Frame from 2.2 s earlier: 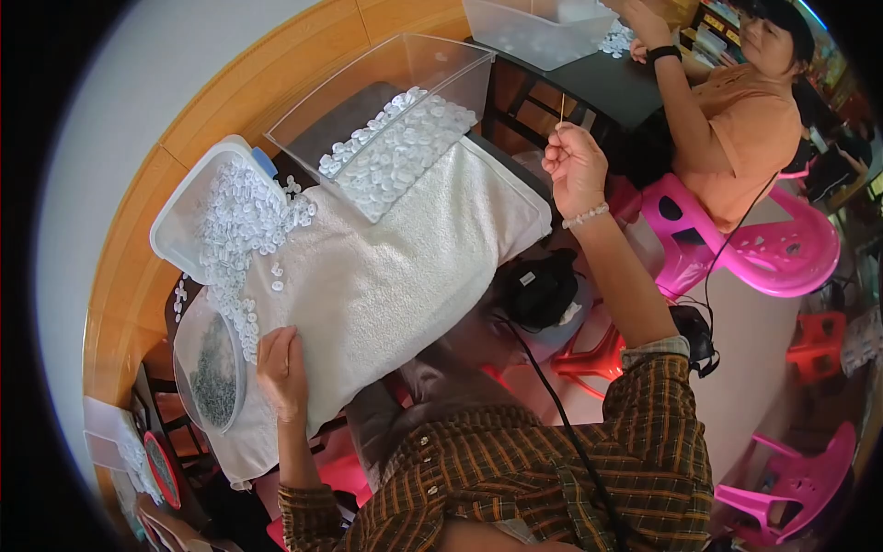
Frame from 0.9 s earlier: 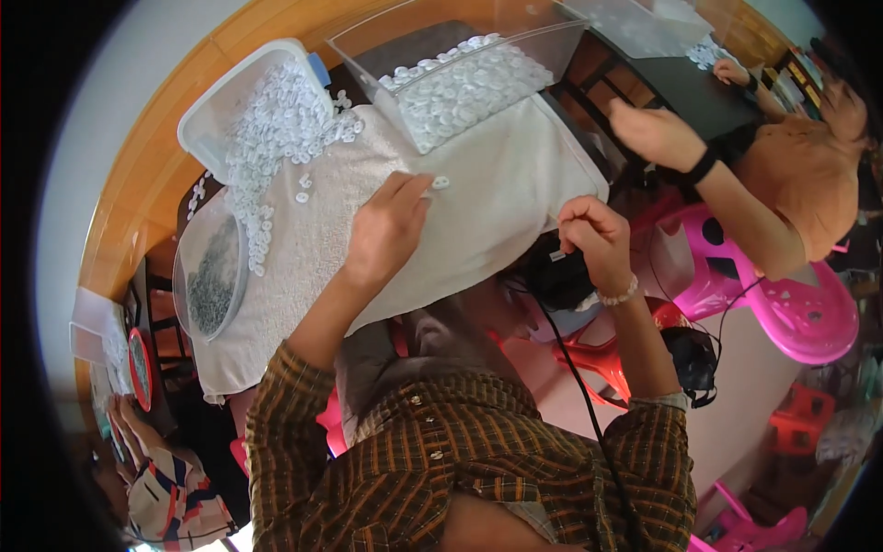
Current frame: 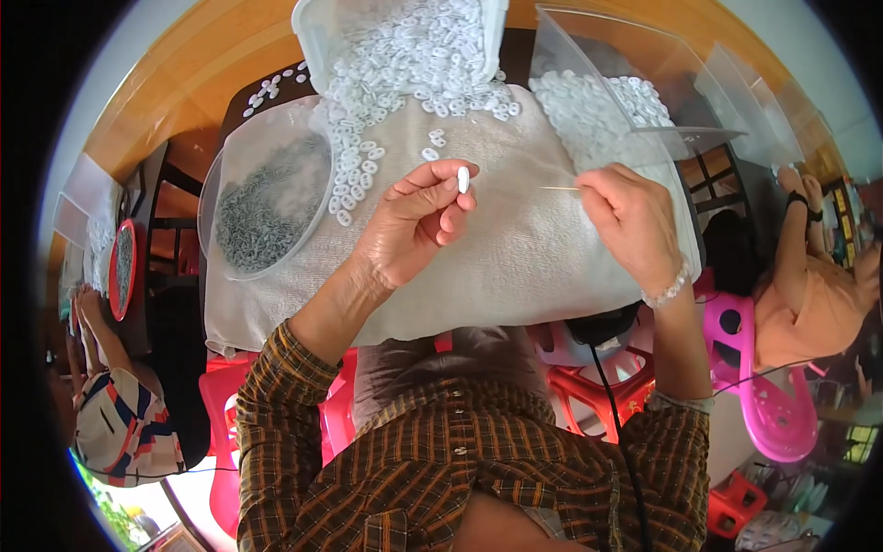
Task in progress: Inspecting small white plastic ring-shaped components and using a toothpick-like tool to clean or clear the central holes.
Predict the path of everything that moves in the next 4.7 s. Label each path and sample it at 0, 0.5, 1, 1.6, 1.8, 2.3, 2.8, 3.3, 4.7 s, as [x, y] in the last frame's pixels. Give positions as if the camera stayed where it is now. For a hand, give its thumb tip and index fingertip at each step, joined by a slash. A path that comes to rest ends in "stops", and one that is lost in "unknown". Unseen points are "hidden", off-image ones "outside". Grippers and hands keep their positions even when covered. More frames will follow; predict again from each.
wooden toothpick: [560, 188] [458, 147] [456, 148] [477, 164] [476, 175] [490, 171] [490, 162] [467, 165] [467, 172]
white oval plastic cord lock: [464, 179] [446, 160] [460, 169] [446, 162] [440, 158] [431, 151] [426, 148] [442, 158] [447, 167]
left hand: [454, 179]/[471, 171] [435, 168]/[440, 160] [440, 167]/[456, 168] [429, 164]/[450, 144] [421, 161]/[444, 140] [415, 156]/[434, 133] [410, 156]/[425, 128] [425, 165]/[444, 136] [435, 173]/[451, 148]
right hand: [594, 193]/[589, 189] [473, 154]/[469, 151] [473, 167]/[474, 166] [511, 154]/[500, 148] [509, 172]/[503, 158] [513, 167]/[522, 168] [502, 167]/[495, 157] [496, 169]/[490, 154] [496, 176]/[490, 161]

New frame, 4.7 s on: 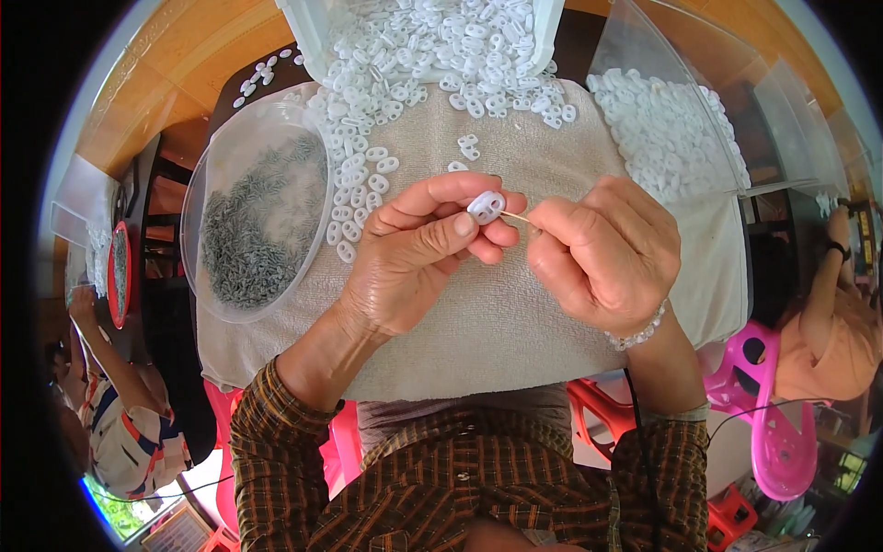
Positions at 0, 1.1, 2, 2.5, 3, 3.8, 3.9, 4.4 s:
wooden toothpick: [515, 217] [513, 219] [514, 218] [496, 210] [513, 207] hidden hidden hidden
white oval plastic cord lock: [486, 207] [485, 208] [485, 213] [488, 222] [505, 222] [477, 209] [469, 209] [448, 197]
left hand: [468, 215]/[491, 175] [469, 215]/[490, 178] [481, 239]/[480, 191] [488, 252]/[480, 190] [490, 241]/[500, 207] [462, 225]/[475, 207] [458, 220]/[469, 204] [447, 202]/[457, 197]
right hand: [552, 223]/[550, 209] [548, 222]/[545, 213] [531, 222]/[539, 218] [512, 222]/[515, 213] [523, 221]/[528, 223] [506, 218]/[513, 212] [504, 210]/[517, 207] [472, 212]/[487, 209]

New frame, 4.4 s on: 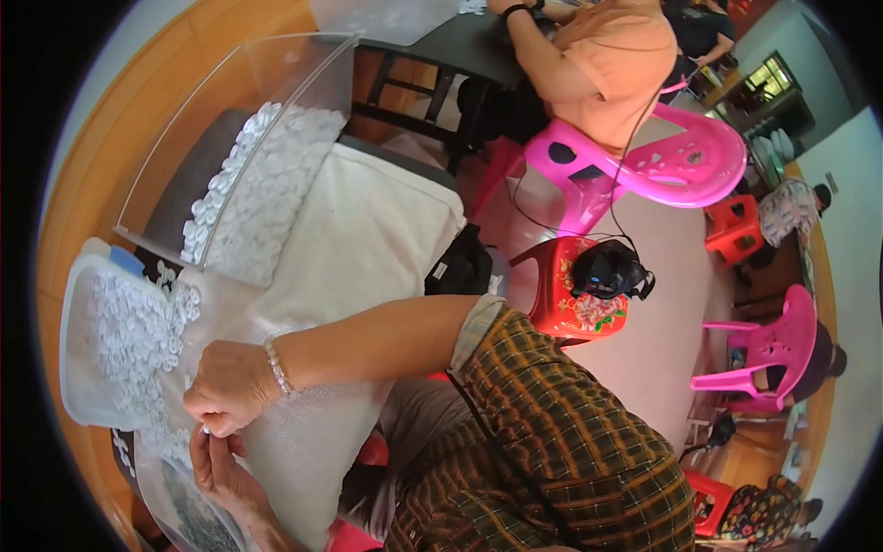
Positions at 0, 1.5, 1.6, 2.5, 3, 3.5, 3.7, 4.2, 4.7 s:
wooden toothpick: hidden hidden hidden hidden hidden [221, 385] [223, 385] [234, 425] [233, 424]
white oval plastic cord lock: [206, 429] [209, 414] [212, 416] [218, 420] [209, 417] [221, 418] stops
left hand: [209, 430]/[213, 418] [213, 426]/[214, 411] [214, 427]/[216, 412] [221, 429]/[220, 416] [216, 425]/[210, 409] [226, 429]/[209, 414] [228, 427]/[210, 409] stops
right hand: [217, 423]/[221, 410] [224, 412]/[226, 408] [225, 412]/[226, 407] [226, 377]/[233, 374] [219, 370]/[223, 364] [227, 377]/[223, 378] [227, 373]/[221, 372] [238, 406]/[230, 412] [239, 406]/[233, 417]

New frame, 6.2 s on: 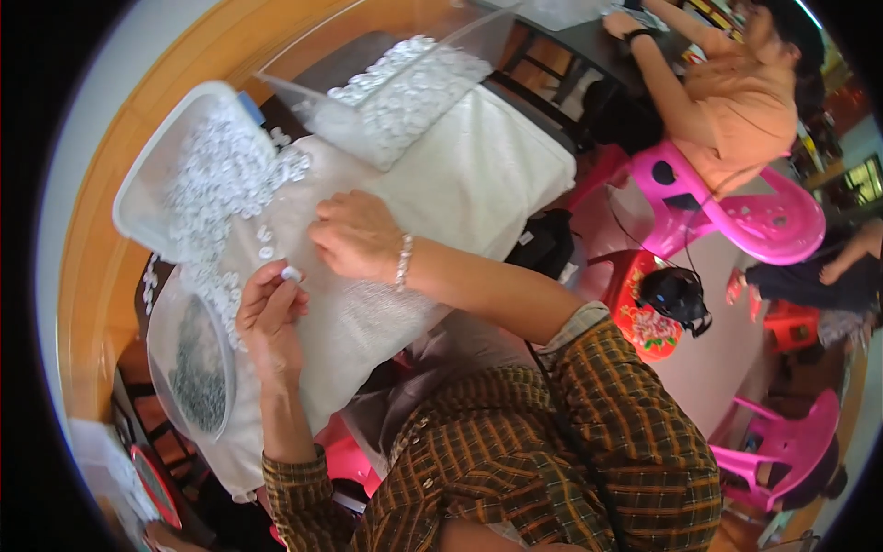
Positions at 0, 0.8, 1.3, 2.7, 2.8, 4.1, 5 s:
white oval plastic cord lock: [291, 273] [483, 152] [483, 141] stops
left hand: [286, 282]/[281, 263] [477, 164]/[480, 149] [475, 148]/[480, 130] [270, 268]/[272, 255] [270, 269]/[271, 258] [243, 258]/[242, 248] [228, 256]/[247, 256]
right hand: [325, 248]/[331, 245] [314, 269]/[317, 251] [313, 276]/[321, 256] [301, 203]/[306, 200] [301, 204]/[306, 201] [272, 240]/[271, 237] [258, 243]/[252, 240]

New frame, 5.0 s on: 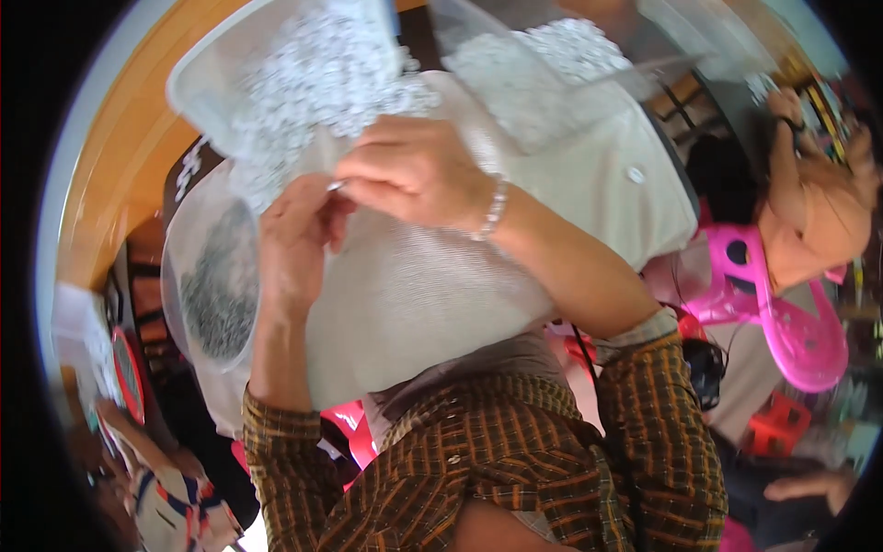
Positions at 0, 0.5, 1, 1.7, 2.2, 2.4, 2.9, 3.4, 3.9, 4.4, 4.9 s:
small white plastic ring insert: [335, 185] [355, 176] [357, 181] [338, 211] [339, 217] [339, 219] [345, 219] [337, 207] [330, 195] [346, 206] [347, 211]
left hand: [308, 178]/[332, 186] [350, 194]/[354, 191] [281, 230]/[284, 219] [228, 273]/[227, 272] [202, 258]/[202, 253] [200, 252]/[199, 247] [219, 246]/[222, 237] [249, 235]/[252, 220] [339, 224]/[343, 211] [331, 227]/[323, 200] [332, 230]/[322, 204]
right hand: [357, 179]/[352, 173] [365, 176]/[368, 172] [374, 170]/[373, 173] [354, 200]/[367, 202] unknown

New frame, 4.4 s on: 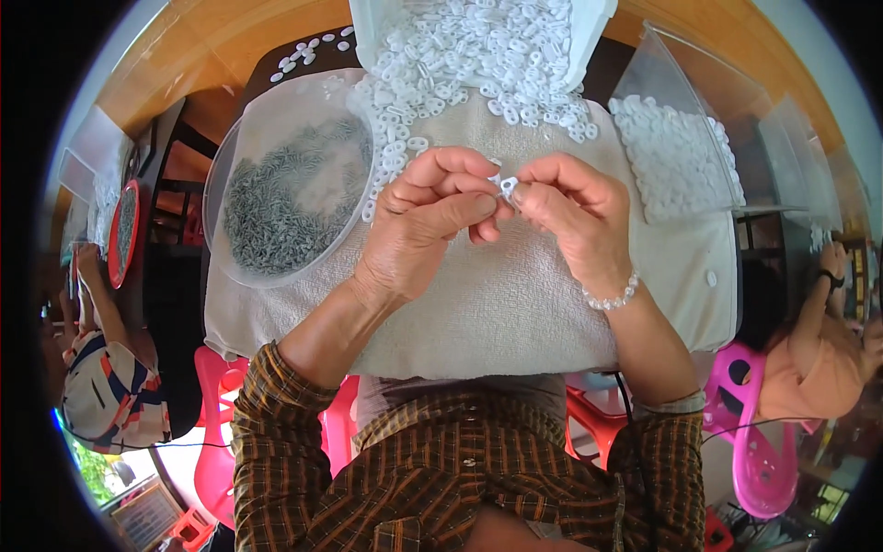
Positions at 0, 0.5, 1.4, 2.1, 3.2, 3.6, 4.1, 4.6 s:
left hand: [481, 199]/[485, 169] [485, 203]/[488, 172] [485, 207]/[485, 174] [487, 213]/[490, 169] [491, 211]/[499, 201] [497, 219]/[505, 212] [489, 215]/[498, 210] [491, 210]/[498, 207]
right hand: [523, 190]/[516, 186] [528, 197]/[528, 196] [528, 198]/[535, 196] [521, 206]/[529, 206] [529, 196]/[537, 197] [521, 202]/[530, 201] [525, 202]/[534, 201] [531, 197]/[532, 193]

